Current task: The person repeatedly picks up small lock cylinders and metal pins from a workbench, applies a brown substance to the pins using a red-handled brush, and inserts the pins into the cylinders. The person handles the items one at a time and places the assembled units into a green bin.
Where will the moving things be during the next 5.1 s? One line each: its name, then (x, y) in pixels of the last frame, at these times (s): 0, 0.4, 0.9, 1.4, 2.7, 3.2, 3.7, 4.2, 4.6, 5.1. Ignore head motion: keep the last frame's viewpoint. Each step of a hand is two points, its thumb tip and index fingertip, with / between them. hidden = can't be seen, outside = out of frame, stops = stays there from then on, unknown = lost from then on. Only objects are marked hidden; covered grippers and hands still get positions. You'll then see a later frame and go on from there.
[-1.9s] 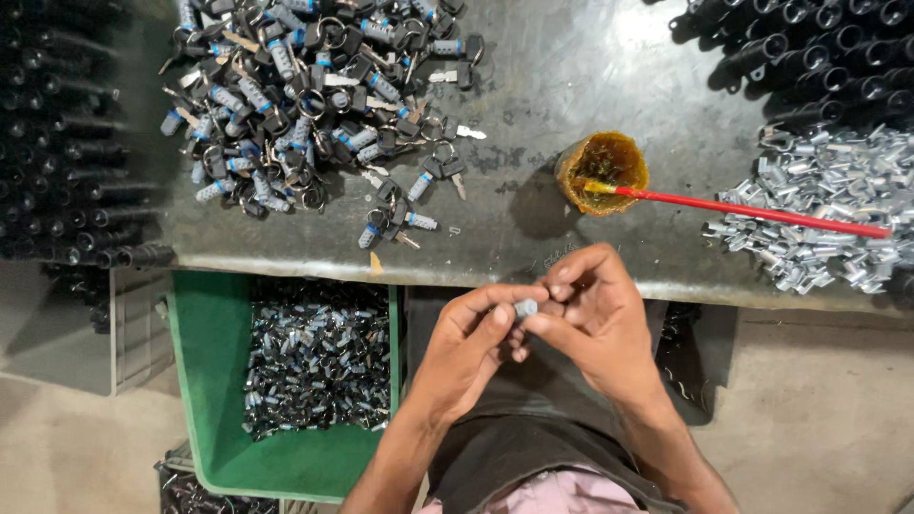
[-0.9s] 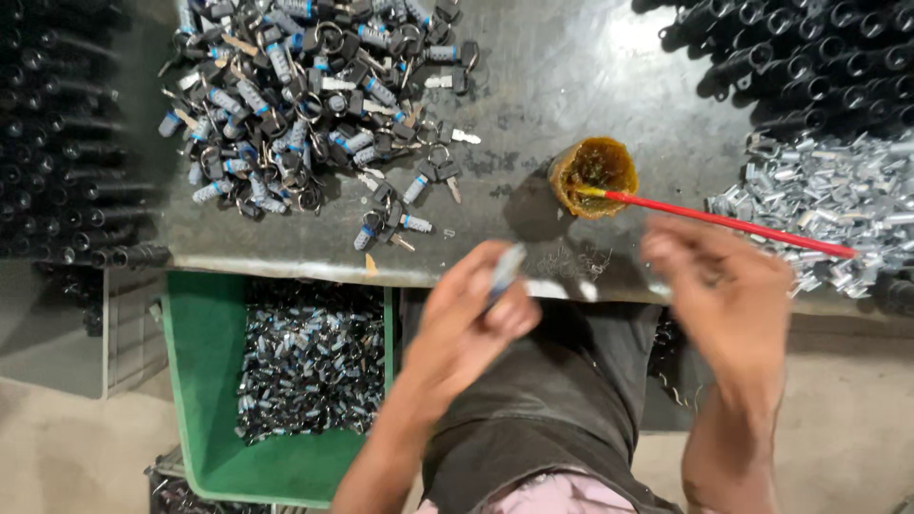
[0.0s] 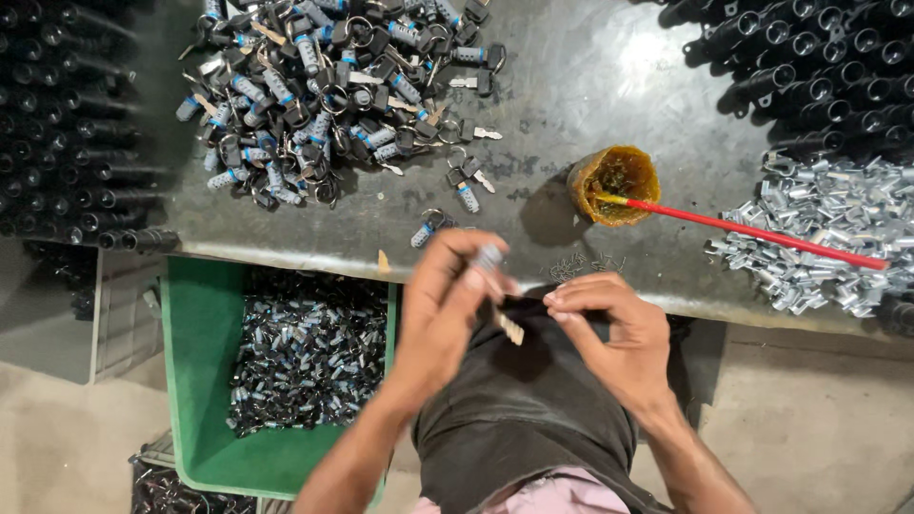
red-handled brush: (743, 230) (743, 230) (743, 230) (743, 230) (743, 230) (743, 230) (743, 230) (743, 230) (772, 225) (789, 264)
lock cylinder with keys: (487, 260) (535, 301) (535, 306) (553, 308) hidden hidden hidden hidden hidden hidden
lock cylinder with keys: (424, 234) (424, 234) (424, 234) (424, 234) (424, 234) (449, 276) (530, 302) (528, 308) (558, 269) (574, 226)
left hand: (484, 273)/(496, 248) (529, 318)/(536, 293) (528, 318)/(543, 294) (534, 328)/(551, 297) (419, 271)/(403, 247) (452, 274)/(473, 264) (522, 314)/(536, 296) (510, 324)/(524, 294) (544, 284)/(547, 267) (550, 240)/(562, 232)
right hand: (558, 311)/(562, 303) (548, 312)/(559, 303) (553, 321)/(563, 311) (610, 308)/(641, 245) (540, 307)/(542, 275) (549, 316)/(552, 304) (548, 315)/(557, 308) (628, 294)/(667, 241) (714, 221)/(727, 207) (773, 254)/(779, 251)

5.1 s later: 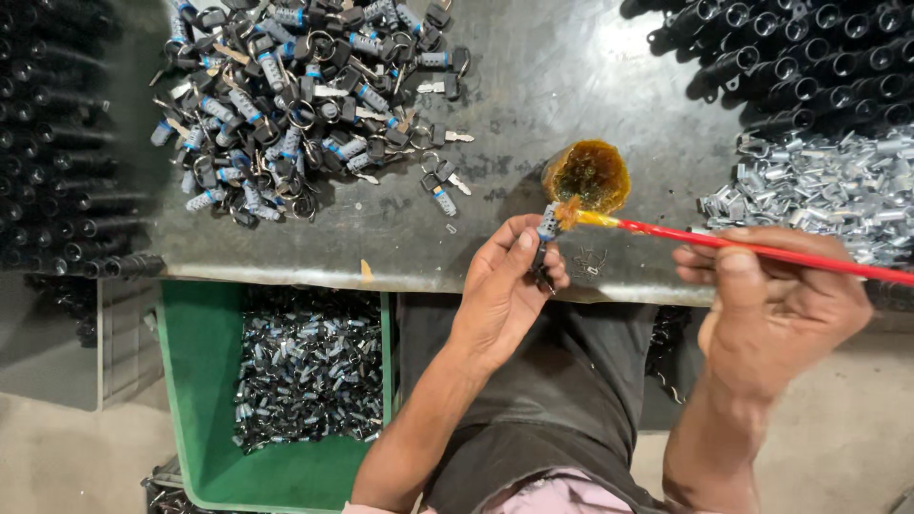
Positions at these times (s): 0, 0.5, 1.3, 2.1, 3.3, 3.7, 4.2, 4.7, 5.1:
red-handled brush: (743, 248) (728, 186) (728, 186) (728, 186) (728, 186) (728, 186) (752, 248) (704, 226) (704, 226)
lock cylinder with keys: (443, 200) (443, 200) (407, 264) (489, 303) (513, 302) (527, 294) (543, 212) hidden hidden
left hand: (525, 239)/(538, 230) (412, 402)/(412, 382) (407, 264)/(434, 258) (505, 308)/(505, 307) (511, 315)/(500, 304) (531, 307)/(513, 296) (538, 232)/(525, 222) (357, 346)/(368, 325) (439, 73)/(444, 43)
right hand: (738, 239)/(745, 235) (614, 282)/(610, 259) (532, 306)/(528, 272) (527, 320)/(530, 307) (532, 313)/(542, 306) (633, 258)/(661, 206) (717, 227)/(715, 223) (542, 313)/(538, 272) (514, 306)/(505, 279)

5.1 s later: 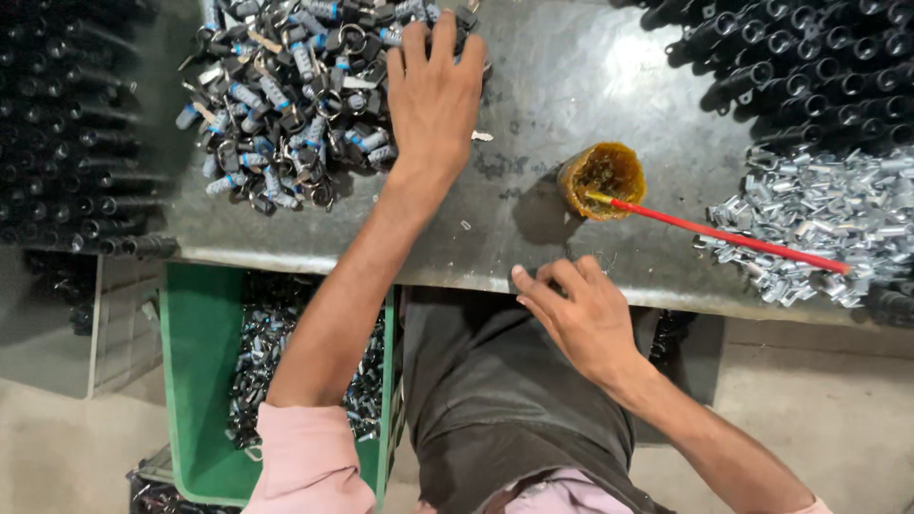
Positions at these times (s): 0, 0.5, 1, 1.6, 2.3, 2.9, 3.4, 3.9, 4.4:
red-handled brush: (718, 233) (718, 233) (718, 233) (718, 233) (718, 233) (723, 221) (764, 252) (723, 231) (723, 231)
lock cylinder with keys: hidden hidden (410, 253) (511, 282) (528, 294) (554, 253) (568, 220) hidden hidden
left hand: (463, 72)/(471, 43) (457, 215)/(451, 201) (400, 266)/(411, 232) (492, 294)/(510, 279) (505, 303)/(524, 290) (534, 268)/(540, 255) (543, 232)/(557, 226) (340, 334)/(335, 330) (452, 188)/(437, 150)
right hand: (523, 303)/(516, 275) (537, 296)/(540, 289) (550, 315)/(557, 315) (526, 302)/(538, 294) (545, 307)/(555, 300) (692, 223)/(707, 208) (748, 232)/(744, 232) (557, 308)/(554, 277) (551, 304)/(548, 289)

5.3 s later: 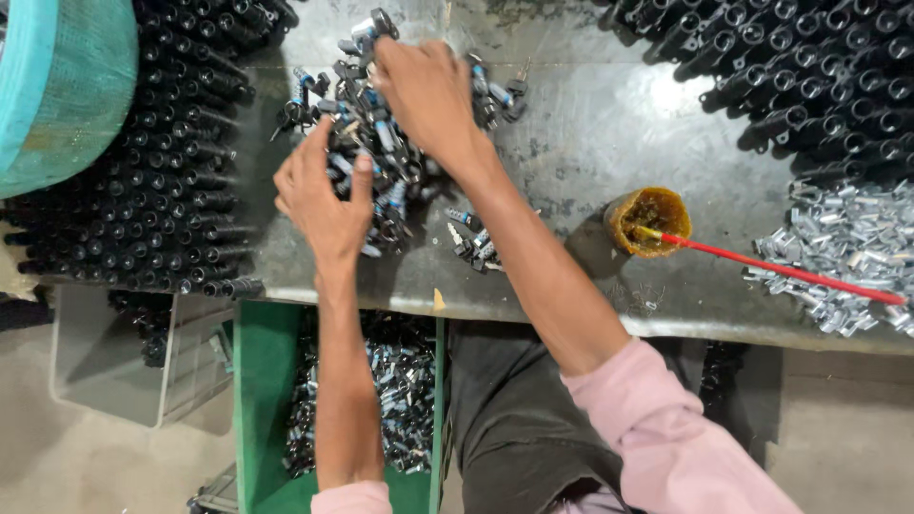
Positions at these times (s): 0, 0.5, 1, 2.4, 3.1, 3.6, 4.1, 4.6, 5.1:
red-handled brush: (771, 266) (771, 266) (771, 266) (771, 266) (771, 266) (771, 266) (784, 257) (774, 212) (774, 212)
lock cylinder with keys: hidden hidden hidden (541, 146) (558, 325) (579, 314) (596, 235) (483, 348) hidden
heap of lock cylinders with keys: (388, 140) (463, 177) (459, 183) (479, 166) stops
left hand: (370, 154)/(325, 121) (367, 143)/(313, 103) (377, 119)/(358, 77) (547, 159)/(564, 139) (549, 337)/(557, 323) (565, 324)/(575, 306) (577, 243)/(591, 242) (476, 342)/(503, 330) (517, 283)/(513, 263)
right hand: (379, 75)/(388, 66) (406, 87)/(422, 76) (353, 57)/(367, 55) (601, 341)/(608, 332) (576, 339)/(585, 328) (663, 305)/(705, 256) (804, 251)/(790, 256) (651, 299)/(650, 274) (590, 326)/(585, 292)

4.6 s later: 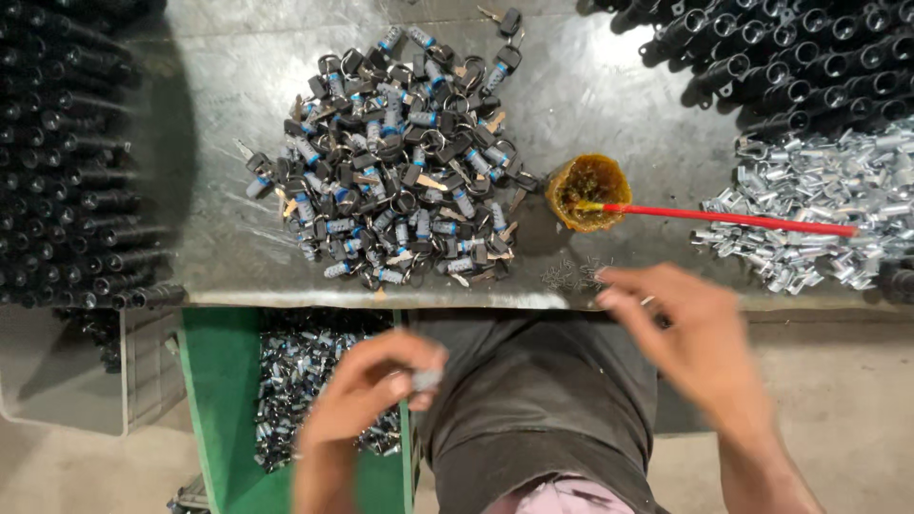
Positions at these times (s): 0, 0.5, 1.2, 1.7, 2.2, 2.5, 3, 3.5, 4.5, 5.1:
red-handled brush: (717, 217) (717, 217) (717, 217) (717, 217) (717, 217) (717, 217) (717, 217) (717, 217) (733, 247) (729, 222)
lock cylinder with keys: hidden hidden (461, 262) (478, 308) (512, 313) (514, 325) (519, 330) (528, 333) (537, 269) hidden
left hand: (415, 376)/(447, 354) (466, 289)/(459, 267) (458, 270)/(447, 257) (471, 323)/(483, 309) (502, 327)/(516, 301) (517, 339)/(506, 316) (513, 345)/(514, 322) (518, 343)/(527, 327) (509, 285)/(534, 270) (483, 291)/(477, 271)
right hand: (606, 299)/(605, 271) (549, 322)/(540, 289) (539, 317)/(531, 287) (538, 314)/(537, 300) (532, 339)/(543, 330) (536, 341)/(548, 334) (541, 342)/(551, 334) (544, 344)/(556, 330) (719, 245)/(718, 240) (534, 318)/(527, 283)

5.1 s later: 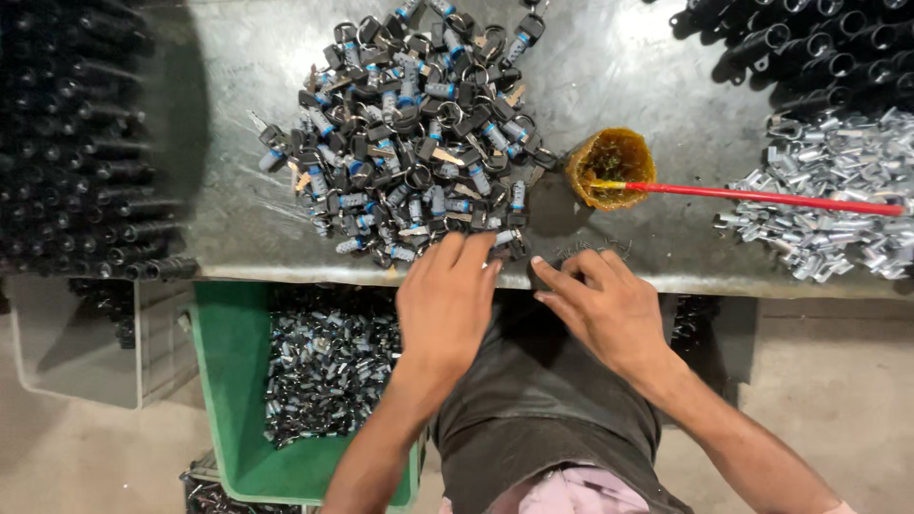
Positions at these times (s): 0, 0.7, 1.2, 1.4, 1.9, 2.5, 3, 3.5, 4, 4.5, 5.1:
red-handled brush: (745, 196) (745, 196) (745, 196) (745, 196) (745, 196) (779, 247) (760, 189) (760, 189) (760, 189) (760, 189) (747, 198)
lock cylinder with keys: (504, 237) (522, 296) (538, 304) (542, 304) (546, 272) (570, 231) hidden hidden hidden hidden hidden
lock cylinder with keys: (517, 197) (517, 197) (517, 197) (517, 197) (517, 197) (517, 197) (517, 197) (502, 238) (527, 299) (530, 309) (559, 248)
left hand: (493, 273)/(488, 251) (522, 310)/(526, 286) (525, 313)/(540, 297) (528, 315)/(544, 298) (535, 295)/(540, 276) (546, 243)/(569, 230) (472, 292)/(455, 294) (499, 258)/(497, 243) (519, 314)/(529, 294) (522, 322)/(538, 305) (543, 265)/(547, 247)
right hand: (545, 302)/(539, 266) (544, 310)/(553, 302) (553, 318)/(559, 306) (559, 320)/(567, 307) (694, 242)/(730, 202) (755, 227)/(758, 221) (565, 299)/(559, 266) (562, 305)/(557, 293) (541, 320)/(549, 308) (551, 323)/(557, 314) (715, 196)/(729, 180)

